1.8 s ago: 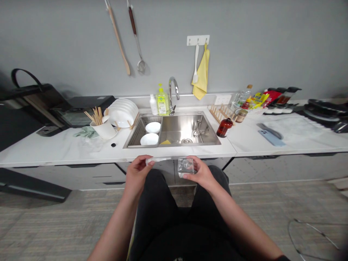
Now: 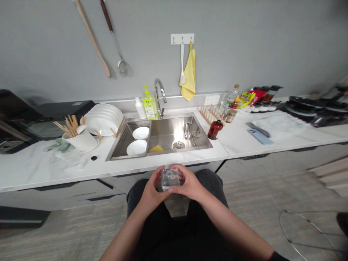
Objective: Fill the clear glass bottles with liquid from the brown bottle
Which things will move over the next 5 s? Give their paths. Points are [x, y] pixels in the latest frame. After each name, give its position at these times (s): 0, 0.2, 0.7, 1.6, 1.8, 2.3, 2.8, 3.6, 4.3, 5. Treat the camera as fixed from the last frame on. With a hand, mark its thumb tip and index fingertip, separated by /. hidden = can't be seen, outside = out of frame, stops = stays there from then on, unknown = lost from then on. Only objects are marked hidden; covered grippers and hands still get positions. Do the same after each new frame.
clear square glass bottle: [170, 178] [169, 177] [158, 167] [156, 122] [156, 119] [153, 119] [158, 121] [159, 123] stops
brown bottle: [215, 129] [215, 129] [215, 129] [190, 124] [177, 124] [172, 125] [171, 126] [171, 128] stops
left hand: [173, 189]/[166, 168] [173, 189]/[166, 170] [161, 175]/[155, 160] [158, 127]/[155, 118] [158, 124]/[154, 116] [155, 124]/[152, 115] [160, 125]/[159, 119] [160, 127]/[159, 119] stops
right hand: [167, 193]/[169, 170] [167, 195]/[169, 166] [210, 135]/[225, 129] [185, 130]/[188, 121] [174, 131]/[175, 122] [169, 132]/[169, 123] [169, 134]/[168, 123] [169, 136]/[168, 125] [170, 136]/[169, 128] [170, 137]/[170, 129]

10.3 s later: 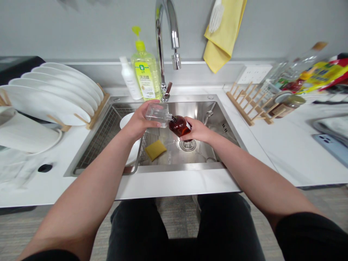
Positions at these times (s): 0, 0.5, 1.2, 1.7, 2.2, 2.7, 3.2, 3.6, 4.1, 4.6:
left hand: [163, 127]/[159, 103] [163, 127]/[159, 100] [164, 128]/[160, 100] [164, 128]/[160, 99] [164, 128]/[160, 98] [164, 129]/[160, 97] [165, 129]/[160, 96] [165, 131]/[161, 96] [165, 130]/[163, 97] [167, 128]/[165, 95]

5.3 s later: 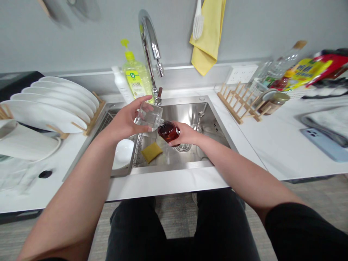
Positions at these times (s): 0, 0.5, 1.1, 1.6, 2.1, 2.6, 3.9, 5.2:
clear square glass bottle: [150, 116] [150, 114] [152, 112] [157, 104] [160, 102] [162, 101] [142, 133] [129, 157]
left hand: [155, 130]/[154, 99] [153, 128]/[154, 96] [157, 126]/[158, 94] [160, 122]/[166, 87] [160, 119]/[171, 86] [160, 115]/[173, 88] [145, 139]/[136, 123] [137, 165]/[125, 147]

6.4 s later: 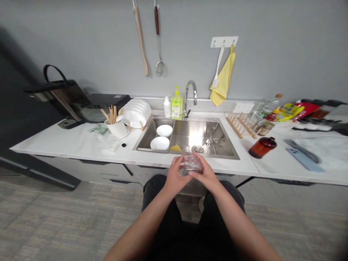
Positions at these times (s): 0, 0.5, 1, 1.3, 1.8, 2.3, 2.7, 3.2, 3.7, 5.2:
clear square glass bottle: [191, 164] [204, 159] [201, 161] [198, 172] [200, 179] [202, 181] [202, 182] [202, 183] [199, 187] [188, 181]
white spray top with tube: [115, 148] [113, 148] [126, 152] [176, 165] [190, 172] [192, 174] [194, 175] [192, 174] [192, 182] [183, 175]
left hand: [195, 174]/[188, 155] [115, 148]/[112, 146] [133, 151]/[127, 148] [182, 168]/[181, 164] [194, 176]/[192, 176] [196, 181]/[198, 176] [199, 188]/[209, 174] [197, 183]/[198, 172] [193, 190]/[204, 183] [184, 190]/[185, 169]
right hand: [188, 173]/[190, 155] [199, 163]/[203, 153] [197, 168]/[201, 156] [191, 180]/[196, 164] [190, 187]/[195, 168] [191, 190]/[197, 170] [192, 191]/[197, 171] [191, 195]/[197, 172] [190, 196]/[195, 175] [183, 192]/[185, 170]

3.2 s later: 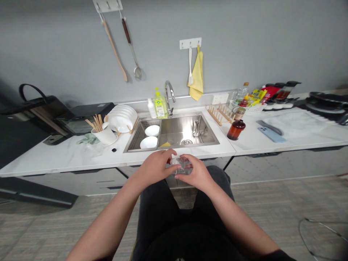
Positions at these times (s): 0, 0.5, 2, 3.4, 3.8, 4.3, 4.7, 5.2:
clear square glass bottle: [182, 165] [181, 169] [171, 166] [97, 150] [101, 148] stops
brown bottle: [236, 129] [236, 129] [236, 129] [236, 129] [236, 129] [236, 129] [231, 133] [191, 157]
white spray top with tube: [175, 160] [175, 167] [168, 162] hidden hidden hidden hidden hidden
black bottle cap: [114, 150] [114, 150] [114, 150] [114, 150] [115, 151] [117, 151] [139, 154] [183, 143]
left hand: [177, 165]/[178, 157] [174, 172]/[183, 164] [168, 174]/[168, 157] [103, 149]/[94, 146] [119, 152]/[117, 146] [119, 151]/[119, 149] [144, 155]/[138, 154] [184, 146]/[181, 143]
right hand: [174, 176]/[178, 158] [174, 178]/[177, 161] [169, 176]/[170, 159] [193, 161]/[193, 158] [229, 136]/[246, 130] [228, 132]/[240, 128] [222, 136]/[232, 129] [183, 166]/[190, 147]

